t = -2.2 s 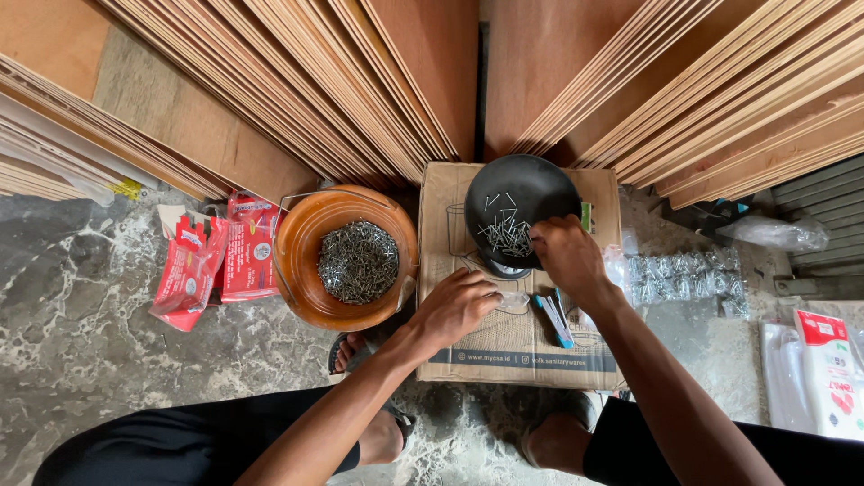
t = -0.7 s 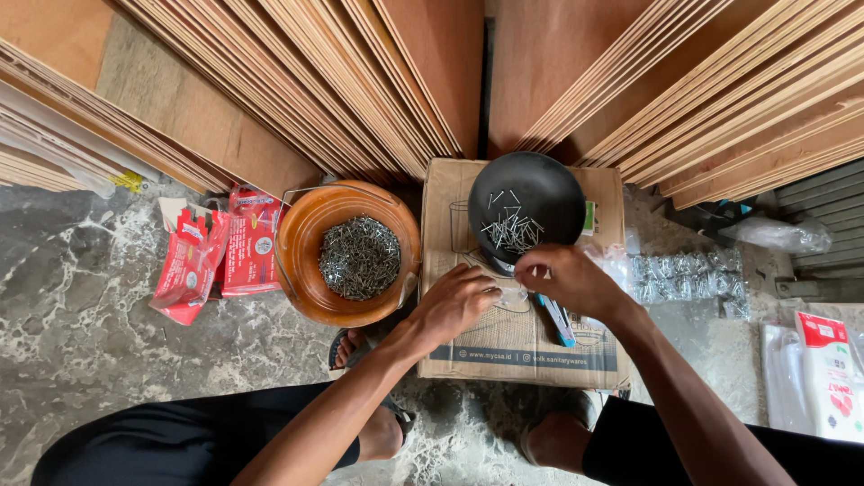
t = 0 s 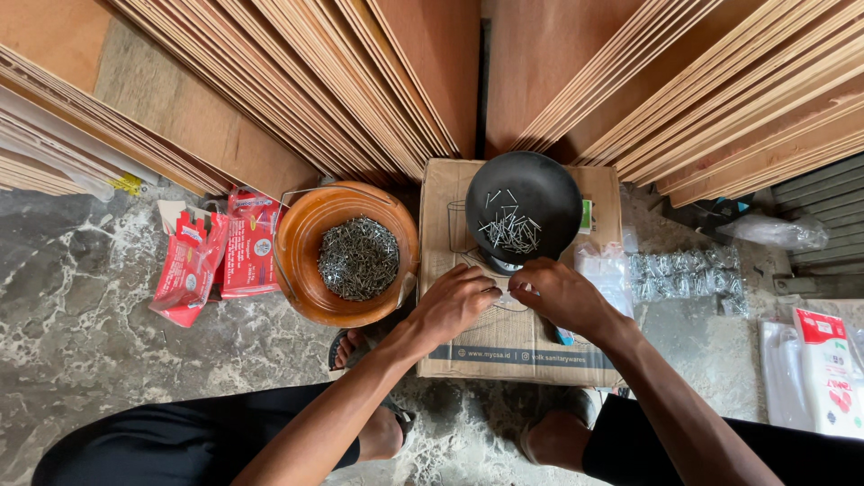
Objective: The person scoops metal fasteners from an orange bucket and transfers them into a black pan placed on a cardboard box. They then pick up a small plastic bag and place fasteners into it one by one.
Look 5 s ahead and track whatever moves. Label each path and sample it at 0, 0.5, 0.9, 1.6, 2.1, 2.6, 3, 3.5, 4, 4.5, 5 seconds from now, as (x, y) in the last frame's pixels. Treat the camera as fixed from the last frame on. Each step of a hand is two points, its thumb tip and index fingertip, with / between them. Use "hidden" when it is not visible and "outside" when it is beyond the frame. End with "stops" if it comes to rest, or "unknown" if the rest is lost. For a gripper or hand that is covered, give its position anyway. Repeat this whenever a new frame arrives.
small metal nail: hidden hidden hidden hidden (513, 268) (504, 290) hidden hidden hidden hidden hidden
right hand: (512, 296)/(513, 292) (535, 249)/(534, 243) (514, 251)/(514, 246) (523, 247)/(520, 244) (516, 269)/(510, 267) (510, 296)/(509, 294) (520, 279)/(515, 275) (507, 239)/(518, 238) (518, 238)/(520, 233) (512, 291)/(518, 287) (517, 290)/(514, 294)

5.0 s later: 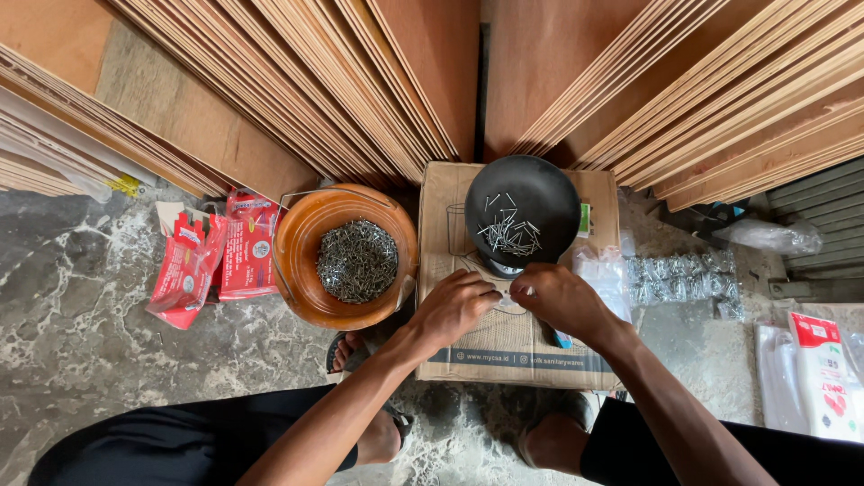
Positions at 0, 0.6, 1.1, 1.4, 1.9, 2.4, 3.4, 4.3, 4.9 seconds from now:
small metal nail: hidden hidden hidden (512, 243) (513, 292) (509, 295) hidden hidden hidden
right hand: (516, 294)/(513, 297) (493, 242)/(510, 236) (506, 241)/(509, 235) (519, 237)/(512, 231) (512, 291)/(521, 292) (513, 298)/(518, 297) (521, 327)/(525, 320) (519, 257)/(517, 249) (528, 247)/(523, 248)

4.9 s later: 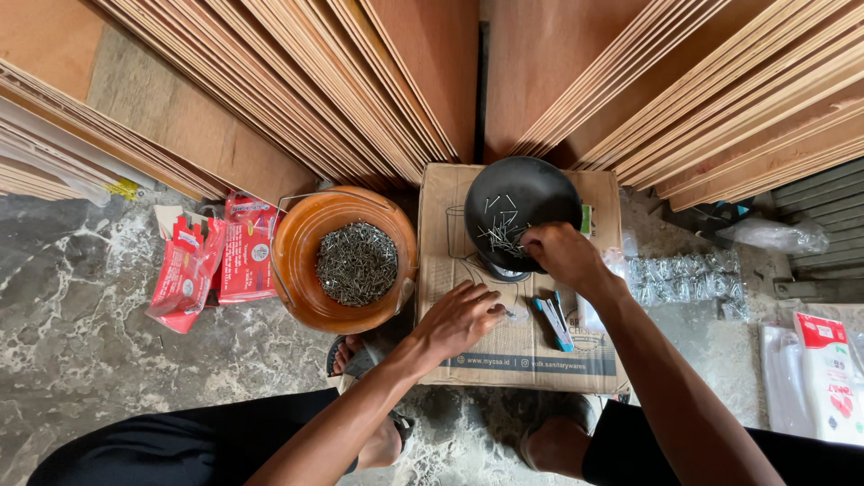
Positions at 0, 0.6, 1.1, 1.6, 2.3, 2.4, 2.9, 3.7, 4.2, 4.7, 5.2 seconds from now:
small metal nail: (520, 244) (511, 304) (504, 308) hidden hidden hidden hidden hidden hidden hidden hidden
small metal nail: hidden hidden hidden hidden hidden hidden (525, 249) (505, 304) hidden hidden hidden
right hand: (528, 250)/(523, 251) (516, 305)/(519, 305) (509, 309)/(508, 308) (527, 259)/(522, 244) (513, 250)/(515, 246) (520, 247)/(522, 243) (532, 253)/(529, 250) (518, 304)/(515, 307) (522, 327)/(529, 323) (513, 256)/(516, 243) (505, 250)/(516, 248)

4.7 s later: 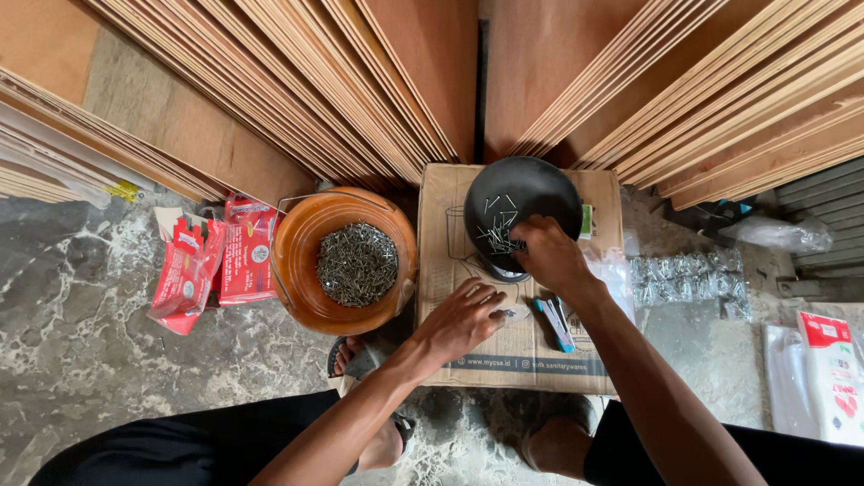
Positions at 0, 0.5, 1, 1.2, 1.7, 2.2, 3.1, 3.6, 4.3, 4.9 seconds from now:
small metal nail: hidden hidden (515, 259) (515, 290) (504, 308) (505, 312) hidden hidden hidden hidden
right hand: (514, 256)/(516, 243) (505, 251)/(517, 248) (522, 260)/(528, 273) (518, 290)/(519, 293) (515, 315)/(512, 310) (509, 313)/(511, 312) (511, 253)/(514, 246) (499, 240)/(505, 242) (520, 312)/(522, 308) (515, 316)/(514, 314)

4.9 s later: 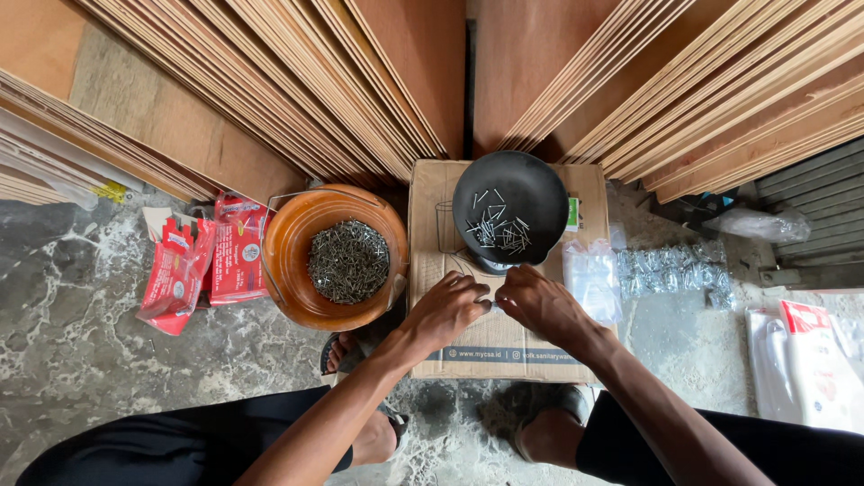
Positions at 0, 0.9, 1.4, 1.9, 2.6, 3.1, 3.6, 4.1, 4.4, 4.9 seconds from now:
small metal nail: hidden hidden (506, 235) (495, 290) (492, 299) hidden hidden hidden hidden hidden
right hand: (503, 305)/(502, 303) (501, 247)/(504, 240) (509, 238)/(508, 239) (502, 293)/(498, 292) (509, 300)/(498, 299) (505, 303)/(505, 306) (504, 252)/(502, 248) (481, 240)/(488, 237) (488, 244)/(488, 239) (505, 237)/(511, 239)

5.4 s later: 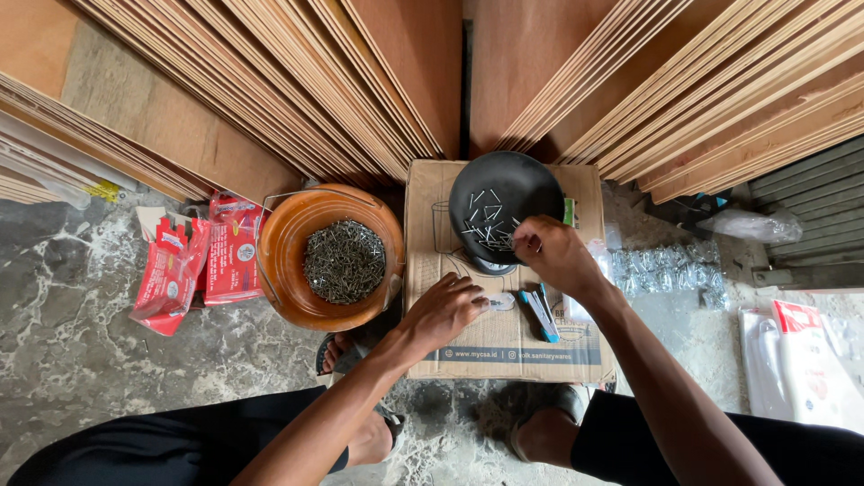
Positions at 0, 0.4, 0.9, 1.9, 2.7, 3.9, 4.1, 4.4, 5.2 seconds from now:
small metal nail: (513, 248) (494, 297) (490, 302) hidden hidden hidden hidden hidden hidden
small metal nail: hidden hidden hidden hidden hidden hidden (504, 237) (498, 292) (491, 298)
right hand: (516, 247)/(514, 243) (504, 300)/(502, 296) (498, 305)/(497, 302) (493, 293)/(494, 295) (506, 287)/(511, 290) (509, 238)/(507, 238) (510, 241)/(506, 243) (507, 294)/(503, 293) (500, 301)/(497, 297)

